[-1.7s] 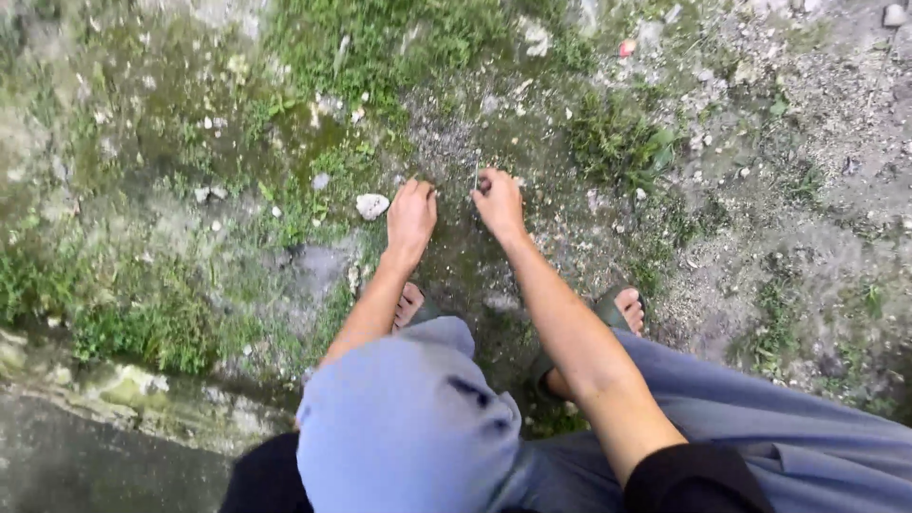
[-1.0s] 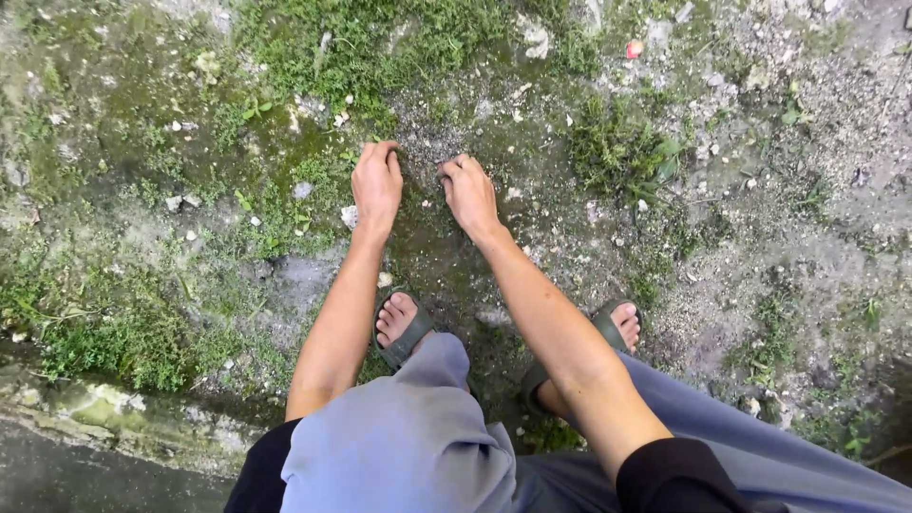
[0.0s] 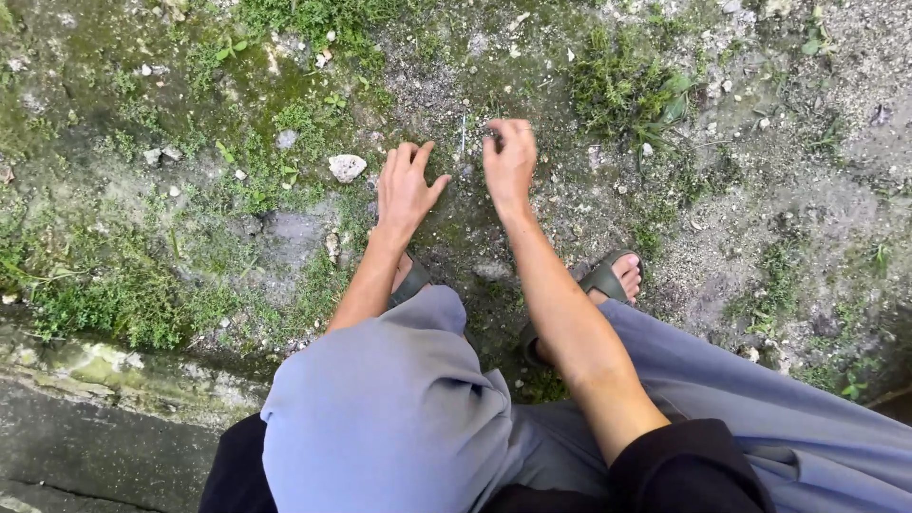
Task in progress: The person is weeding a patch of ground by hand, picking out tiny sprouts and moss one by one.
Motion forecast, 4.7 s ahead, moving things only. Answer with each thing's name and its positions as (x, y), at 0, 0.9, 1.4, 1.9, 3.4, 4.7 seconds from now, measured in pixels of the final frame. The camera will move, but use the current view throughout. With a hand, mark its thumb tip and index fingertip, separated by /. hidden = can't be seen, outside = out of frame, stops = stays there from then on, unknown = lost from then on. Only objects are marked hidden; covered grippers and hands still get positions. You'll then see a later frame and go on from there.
left hand: (447, 180)/(431, 148) (423, 151)/(425, 144) (415, 143)/(416, 140) (432, 155)/(433, 147) (426, 120)/(426, 120) (444, 133)/(445, 135)
right hand: (488, 139)/(487, 126) (465, 137)/(462, 135) (430, 163)/(427, 152) (459, 135)/(451, 130) (457, 153)/(453, 135) (475, 133)/(473, 133)

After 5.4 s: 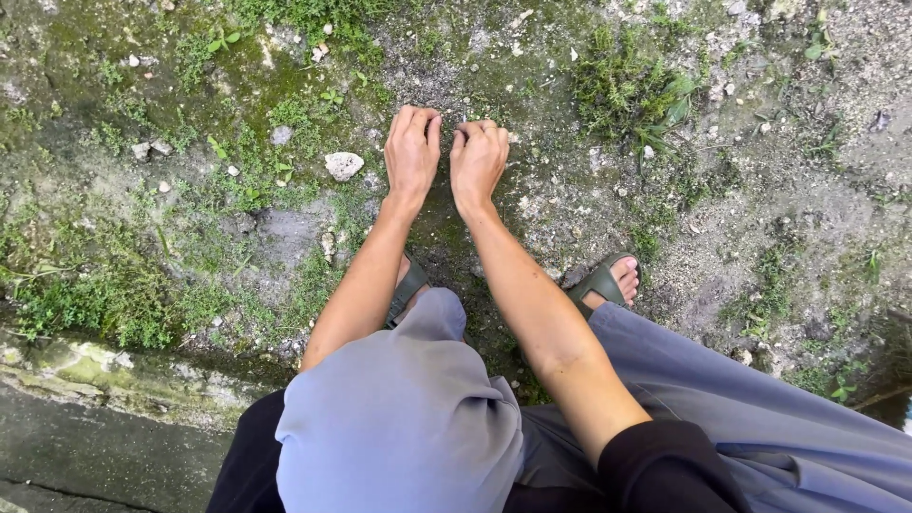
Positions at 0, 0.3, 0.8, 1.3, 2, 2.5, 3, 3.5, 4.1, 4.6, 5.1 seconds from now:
left hand: (438, 119)/(438, 119) (438, 119)/(439, 120) (419, 112)/(416, 107) (466, 110)/(465, 107) (451, 112)/(451, 110) (496, 90)/(501, 88) (437, 141)/(437, 132) (430, 172)/(430, 171) (416, 169)/(417, 163) (425, 166)/(420, 166) (423, 176)/(423, 165)
right hand: (457, 137)/(456, 134) (459, 136)/(465, 126) (525, 117)/(500, 113) (494, 119)/(492, 92) (483, 124)/(480, 117) (531, 103)/(530, 97) (488, 146)/(485, 125) (443, 188)/(442, 165) (432, 165)/(431, 163) (432, 162)/(432, 158) (438, 176)/(430, 163)

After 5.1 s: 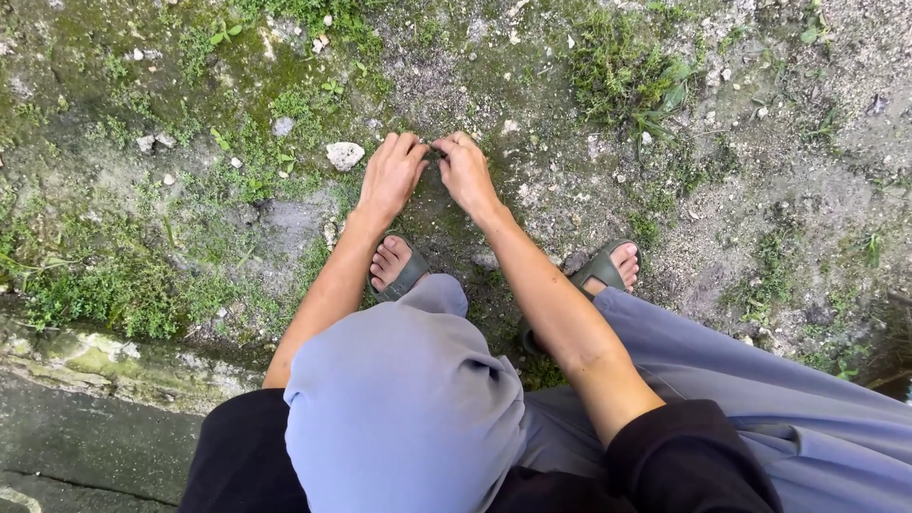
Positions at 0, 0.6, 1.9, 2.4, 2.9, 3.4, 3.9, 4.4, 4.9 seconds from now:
left hand: (424, 165)/(423, 154) (426, 162)/(422, 159) (456, 135)/(457, 102) (451, 122)/(448, 123) (448, 131)/(448, 128) (449, 132)/(446, 130) (445, 128)/(438, 131) (456, 133)/(451, 136) (485, 169)/(479, 157)
right hand: (438, 165)/(430, 151) (435, 160)/(432, 156) (570, 99)/(573, 74) (485, 155)/(479, 143) (480, 149)/(475, 146) (479, 152)/(476, 145) (481, 144)/(481, 144) (486, 144)/(484, 140) (511, 95)/(508, 97)

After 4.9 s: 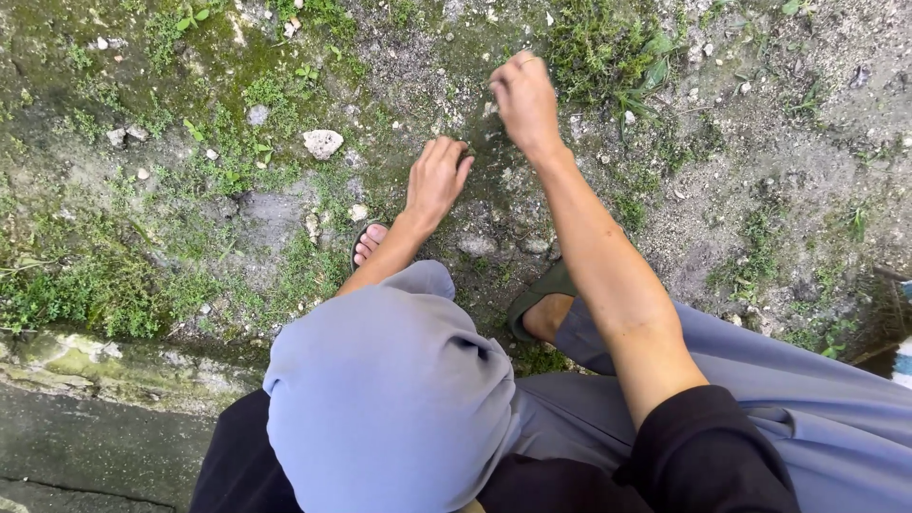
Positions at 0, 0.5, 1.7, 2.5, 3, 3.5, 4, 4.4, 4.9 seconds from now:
left hand: (471, 160)/(464, 148) (455, 131)/(456, 125) (368, 103)/(370, 101) (312, 76)/(325, 57) (329, 34)/(329, 32) (306, 2)/(315, 3) (322, 40)/(323, 36) (327, 43)/(328, 44) (330, 37)/(331, 32)
right hand: (494, 83)/(490, 86) (563, 86)/(561, 78) (519, 51)/(515, 46) (354, 87)/(350, 82) (324, 35)/(332, 0) (337, 32)/(330, 30) (359, 36)/(356, 20) (344, 48)/(337, 28) (351, 49)/(345, 30)

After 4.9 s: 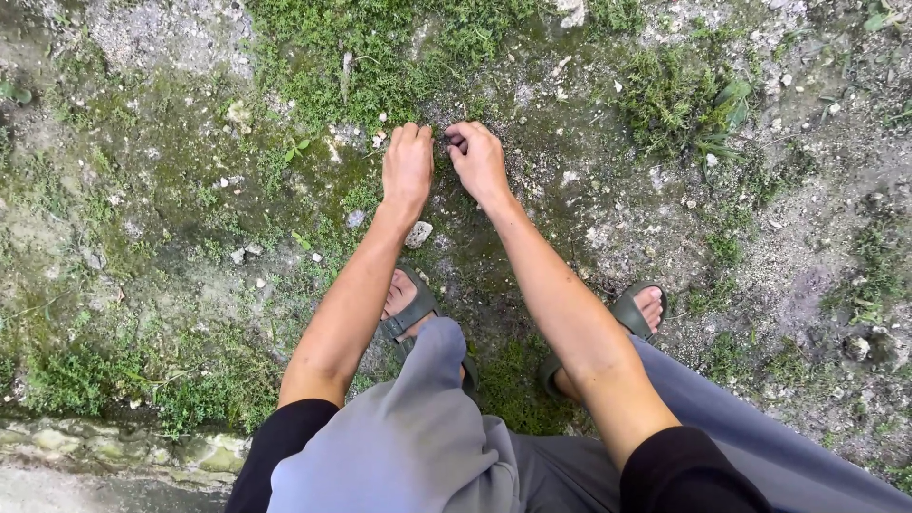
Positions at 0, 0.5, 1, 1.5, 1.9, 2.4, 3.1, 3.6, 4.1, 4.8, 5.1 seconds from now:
small tuft of green sprouts: hidden hidden hidden hidden hidden hidden hidden hidden hidden (465, 80) (487, 73)
left hand: (427, 144)/(427, 139) (430, 121)/(431, 115) (446, 122)/(445, 112) (455, 109)/(455, 102) (480, 94)/(485, 88) (468, 125)/(481, 113) (458, 92)/(465, 78) (437, 94)/(443, 80) (455, 82)/(460, 74) (437, 85)/(438, 68) (432, 116)/(440, 91)
right hand: (448, 152)/(443, 137) (444, 142)/(442, 125) (437, 139)/(433, 130) (498, 119)/(495, 103) (525, 73)/(517, 61) (592, 93)/(620, 66) (488, 109)/(493, 112) (488, 110)/(486, 109) (471, 103)/(470, 79) (462, 84)/(456, 81) (480, 78)/(480, 71)

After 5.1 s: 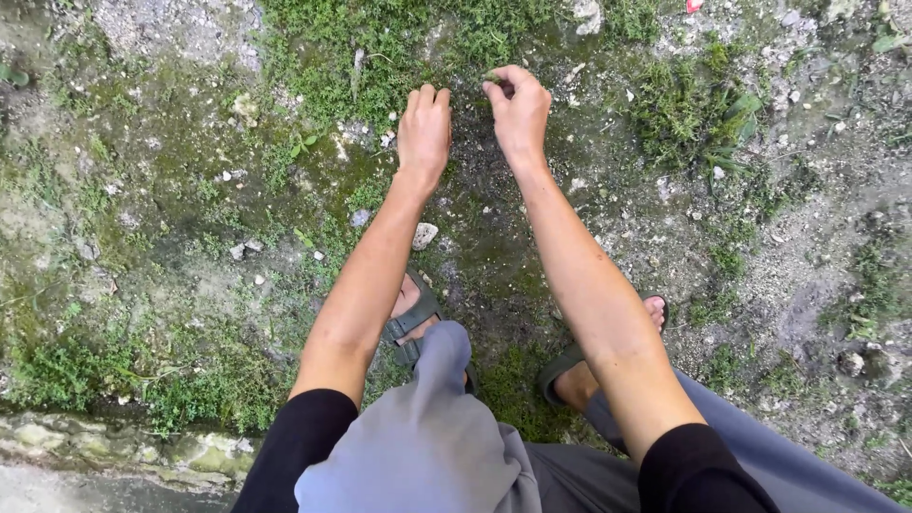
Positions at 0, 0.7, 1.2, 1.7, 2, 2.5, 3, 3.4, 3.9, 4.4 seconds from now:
white stone: (425, 235) (425, 235) (425, 235) (425, 235) (425, 235) (425, 235) (425, 235) (425, 235) (416, 237) (446, 201)
small tuft of green sprouts: (493, 78) (498, 106) (479, 103) (480, 101) (536, 89) hidden hidden hidden hidden hidden
left hand: (435, 119)/(444, 94) (454, 104)/(448, 83) (449, 109)/(453, 108) (459, 120)/(458, 108) (459, 126)/(464, 130) (434, 110)/(434, 106) (454, 170)/(452, 148) (445, 161)/(446, 160) (409, 131)/(407, 127) (587, 136)/(587, 136)
right hand: (485, 83)/(486, 76) (490, 109)/(491, 99) (476, 110)/(471, 97) (481, 105)/(479, 102) (527, 90)/(524, 87) (499, 134)/(499, 113) (482, 129)/(483, 125) (502, 127)/(499, 127) (414, 259)/(400, 232) (464, 198)/(466, 190)

